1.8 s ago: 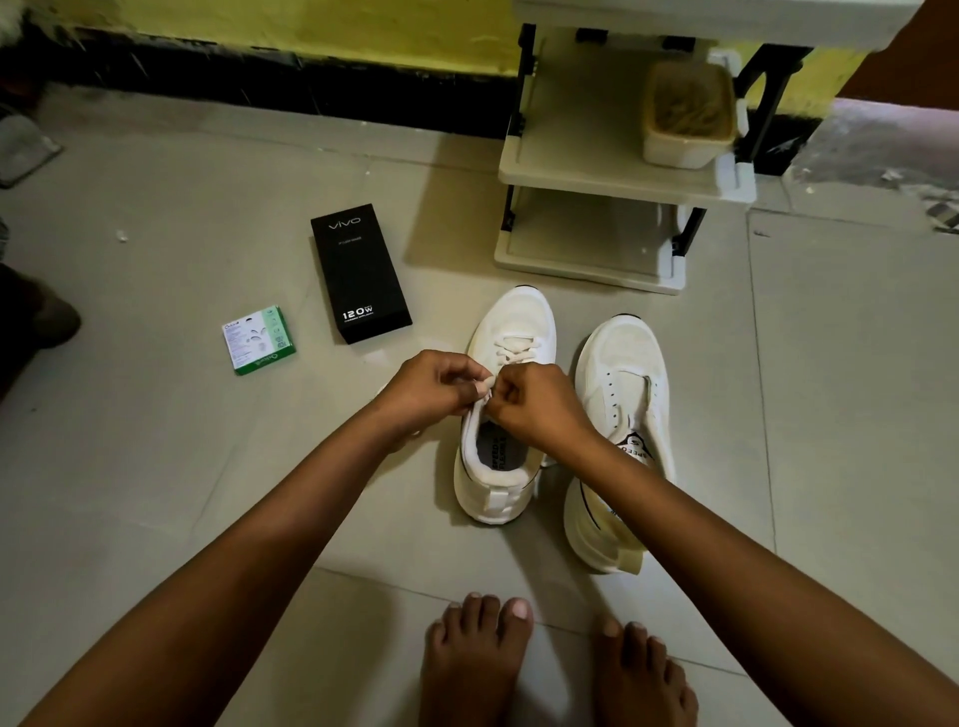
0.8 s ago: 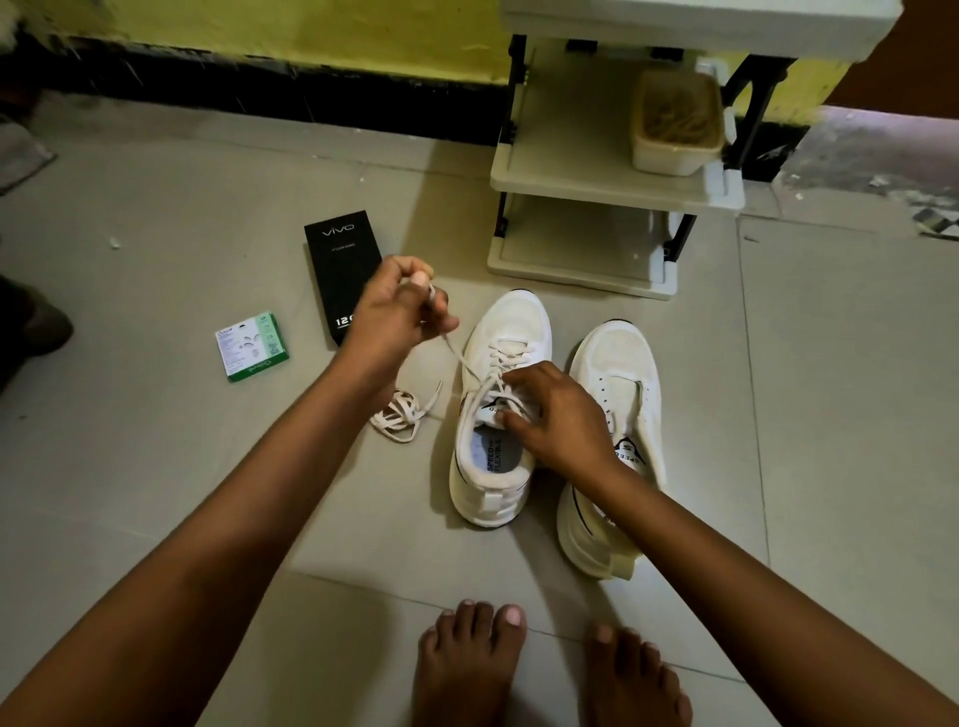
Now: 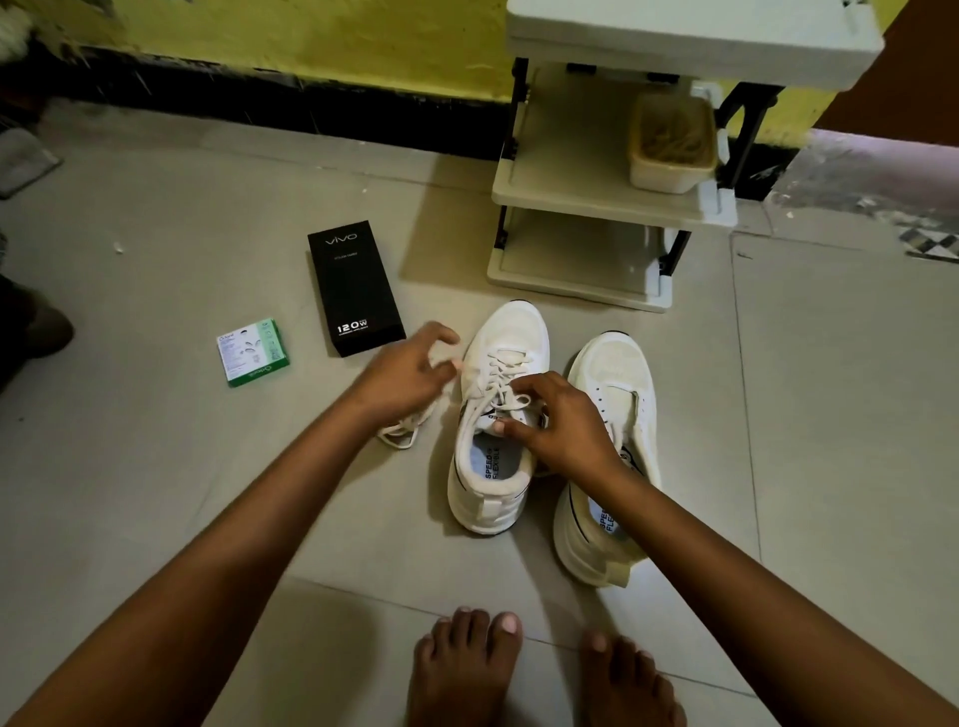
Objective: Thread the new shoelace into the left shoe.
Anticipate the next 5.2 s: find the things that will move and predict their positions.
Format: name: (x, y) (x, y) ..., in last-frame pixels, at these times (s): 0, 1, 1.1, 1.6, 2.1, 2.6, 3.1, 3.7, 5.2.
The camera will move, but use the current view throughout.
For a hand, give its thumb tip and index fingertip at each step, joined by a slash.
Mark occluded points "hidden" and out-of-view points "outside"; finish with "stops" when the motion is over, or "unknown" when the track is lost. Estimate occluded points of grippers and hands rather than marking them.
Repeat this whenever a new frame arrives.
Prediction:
white shoelace: (493, 387) (496, 390) (495, 389) (504, 385) (505, 383) (514, 393) (519, 396) (538, 396) (516, 402)
left hand: (461, 358)/(461, 354) (490, 411)/(476, 389) (492, 412)/(476, 392) (491, 411)/(470, 399) (453, 371)/(484, 375) (495, 410)/(508, 406) (516, 416)/(516, 406) (486, 446)/(503, 375) (477, 425)/(480, 390)
right hand: (491, 422)/(509, 384) (514, 412)/(531, 413) (523, 411)/(529, 406) (548, 398)/(548, 394) (534, 406)/(540, 390) (529, 412)/(537, 425) (530, 424)/(528, 411) (571, 350)/(568, 358) (536, 386)/(543, 414)

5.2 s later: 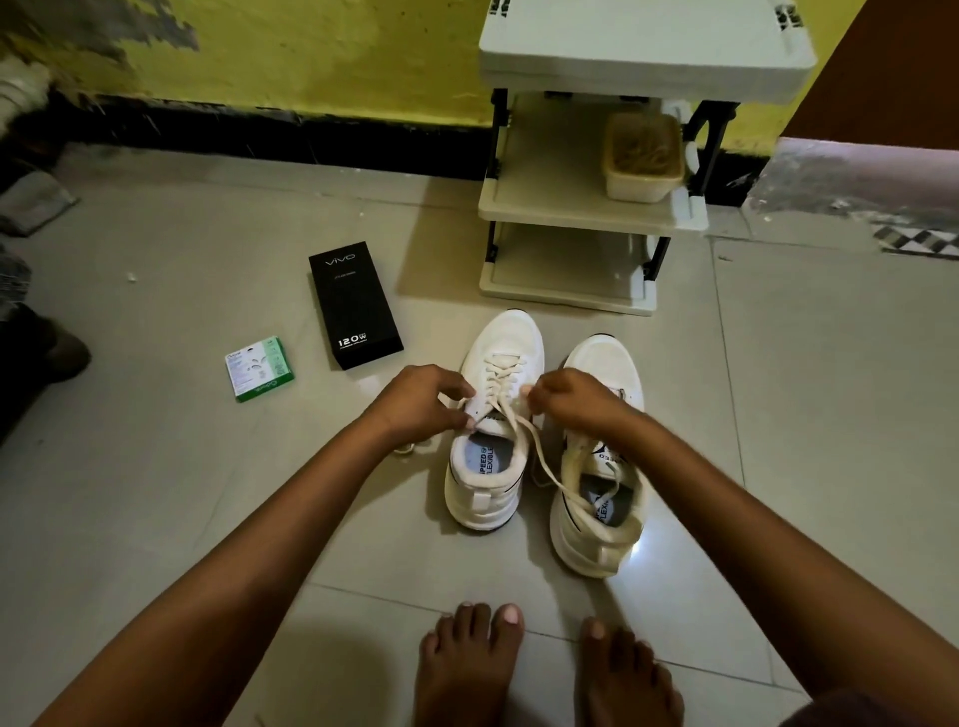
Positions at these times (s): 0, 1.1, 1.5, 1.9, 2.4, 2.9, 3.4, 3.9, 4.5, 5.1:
white shoelace: (506, 402) (511, 385) (493, 384) (492, 393) (491, 390) (493, 387) (477, 391) (483, 392) (490, 386) (494, 385)
left hand: (471, 425)/(473, 393) (483, 365)/(469, 378) (476, 380)/(483, 380) (475, 418)/(472, 407) (468, 413)/(469, 408) (461, 403)/(471, 407) (403, 281)/(414, 285) (456, 355)/(459, 372) (481, 410)/(463, 399) (410, 321)/(442, 331)
right hand: (524, 386)/(533, 412) (554, 359)/(546, 368) (491, 388)/(487, 379) (488, 406)/(490, 411) (476, 411)/(481, 416) (478, 413)/(478, 422) (499, 432)/(513, 389) (494, 433)/(522, 404) (524, 404)/(535, 415) (554, 299)/(542, 330)

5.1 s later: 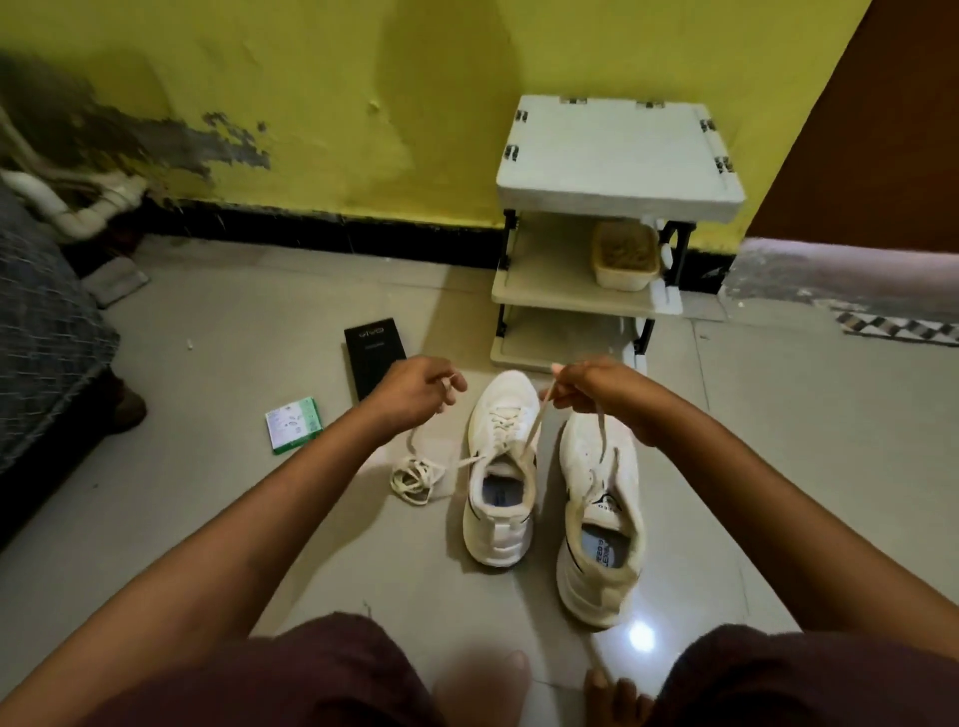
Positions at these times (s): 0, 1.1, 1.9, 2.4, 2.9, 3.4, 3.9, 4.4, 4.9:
white shoelace: (505, 435) (512, 379) (504, 424) (510, 419) (507, 411) (513, 411) (515, 414) (513, 418) (504, 450)
left hand: (436, 381)/(462, 390) (511, 240)/(517, 238) (498, 363)/(509, 355) (514, 381)/(527, 366) (486, 357)/(471, 342) (501, 377)/(526, 389) (531, 364)/(535, 362) (486, 357)/(486, 366) (412, 457)/(407, 460)
right hand: (553, 365)/(544, 389) (518, 255)/(518, 251) (518, 374)/(512, 364) (520, 372)/(529, 368) (509, 386)/(518, 381) (532, 373)/(542, 369) (531, 379)/(533, 377) (529, 383)/(541, 390) (581, 450)/(595, 463)

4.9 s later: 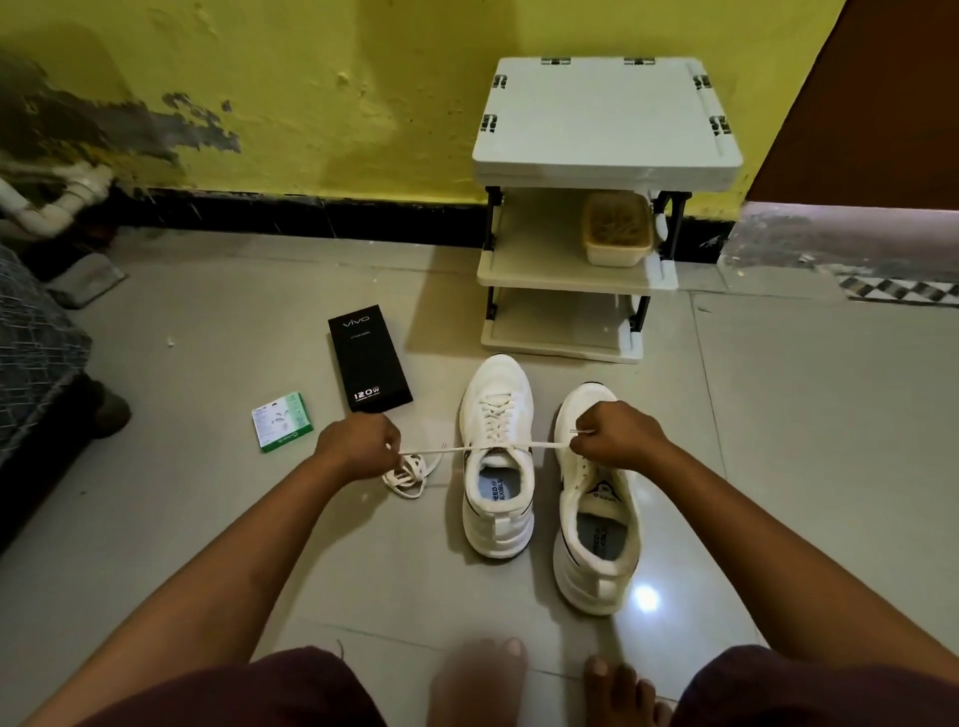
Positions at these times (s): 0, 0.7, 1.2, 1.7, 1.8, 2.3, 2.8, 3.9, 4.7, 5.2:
white shoelace: (494, 442) (496, 439) (493, 436) (490, 424) (490, 426) (493, 421) (491, 426) (493, 426) (491, 440) (490, 448)
left hand: (400, 453)/(396, 456) (473, 437)/(472, 438) (472, 430)/(476, 441) (480, 414)/(490, 409) (475, 423)/(489, 406) (486, 435)/(480, 417) (487, 417)/(488, 416) (507, 453)/(496, 417) (455, 438)/(453, 439) (391, 487)/(410, 465)
right hand: (574, 440)/(589, 452) (517, 439)/(522, 440) (520, 430)/(512, 445) (501, 414)/(483, 418) (500, 423)/(479, 416) (491, 427)/(496, 411) (494, 426)/(508, 428) (509, 423)/(517, 424) (528, 424)/(543, 438) (541, 438)/(550, 448)

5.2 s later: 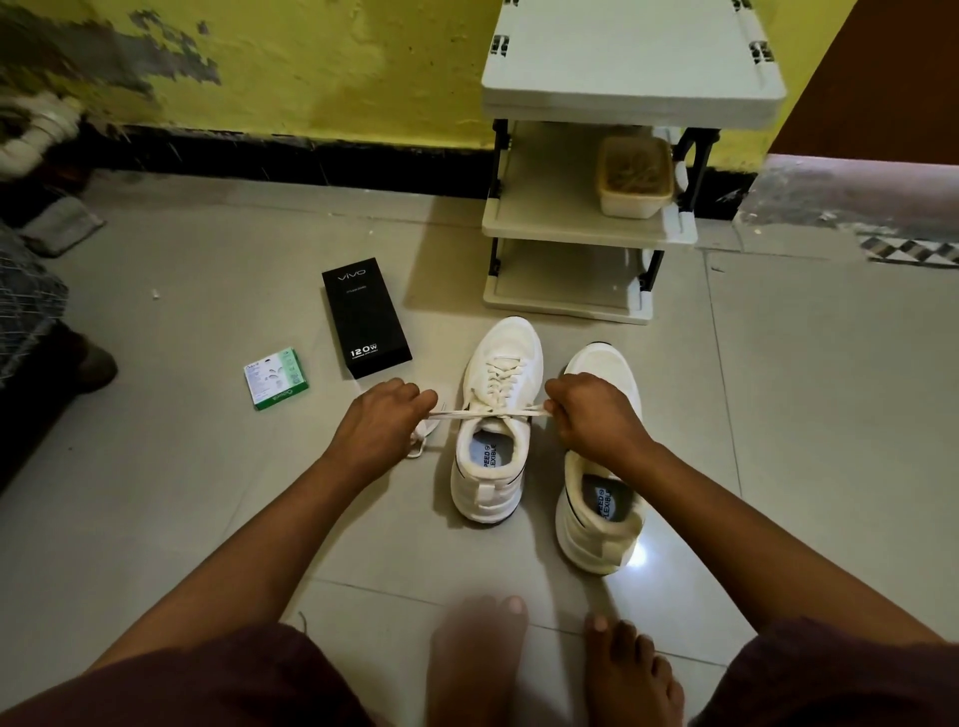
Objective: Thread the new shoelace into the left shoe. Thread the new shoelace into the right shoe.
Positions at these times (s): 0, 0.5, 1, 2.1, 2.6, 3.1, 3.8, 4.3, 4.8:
white sneaker with lace: (496, 421) (496, 421) (496, 421) (463, 419) stops
white shoelace: (494, 408) (494, 408) (494, 407) (456, 408) stops
white shoelace: (420, 436) (420, 436) (420, 436) (398, 430) (392, 383) (612, 170) (685, 177) (631, 215) (633, 239)
left hand: (391, 446)/(411, 423) (396, 433)/(410, 422) (384, 446)/(403, 430) (379, 436)/(376, 406) (391, 389)/(385, 378) (570, 191)/(577, 161) (605, 168)/(635, 156) (587, 111)/(602, 84) (616, 78)/(646, 38)
right hand: (548, 398)/(556, 409) (550, 396)/(557, 402) (555, 395)/(558, 402) (490, 416)/(500, 379) (513, 412)/(518, 382) (607, 246)/(613, 183) (780, 166)/(773, 164) (756, 164)/(745, 149) (731, 157)/(725, 142)

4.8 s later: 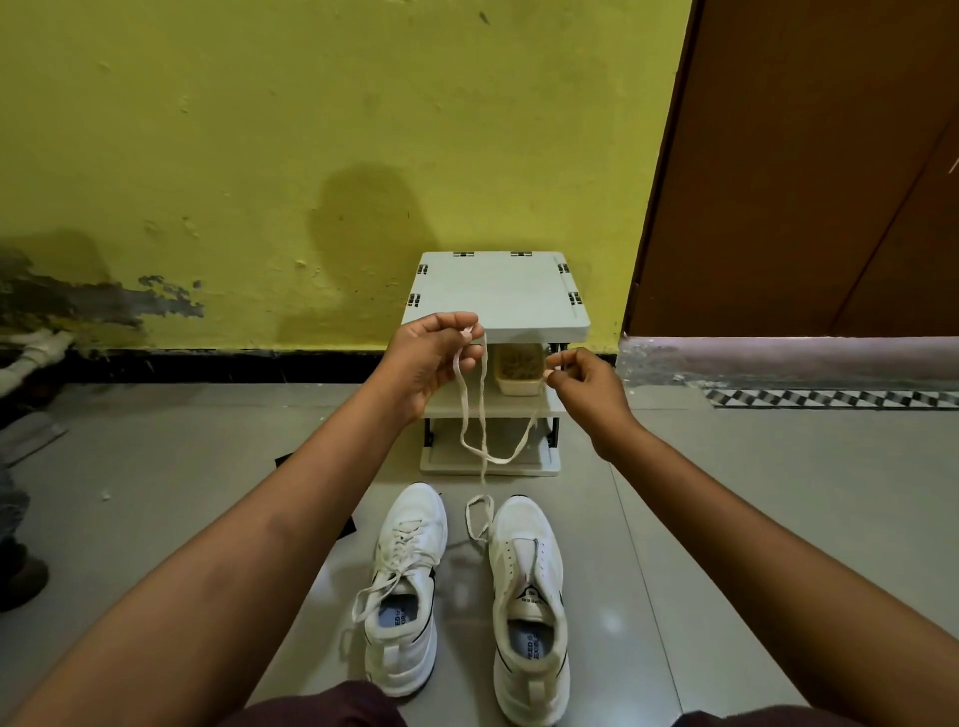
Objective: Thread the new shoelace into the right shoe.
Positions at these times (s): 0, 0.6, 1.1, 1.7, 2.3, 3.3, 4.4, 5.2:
white shoelace: (482, 427) (480, 421) (477, 400) (515, 417) (592, 414) (556, 396) (516, 492) (517, 459)
left hand: (467, 338)/(476, 322) (480, 298)/(489, 302) (377, 288)/(370, 321) (491, 431)/(512, 398) (431, 449)/(436, 460) (472, 438)/(480, 446) (467, 386)/(478, 368) (489, 352)/(507, 349)
right hand: (547, 369)/(544, 360) (496, 403)/(494, 388) (545, 414)/(549, 419) (502, 375)/(483, 378) (640, 334)/(624, 334) (615, 324)/(598, 332) (546, 378)/(542, 368) (515, 383)/(506, 395)

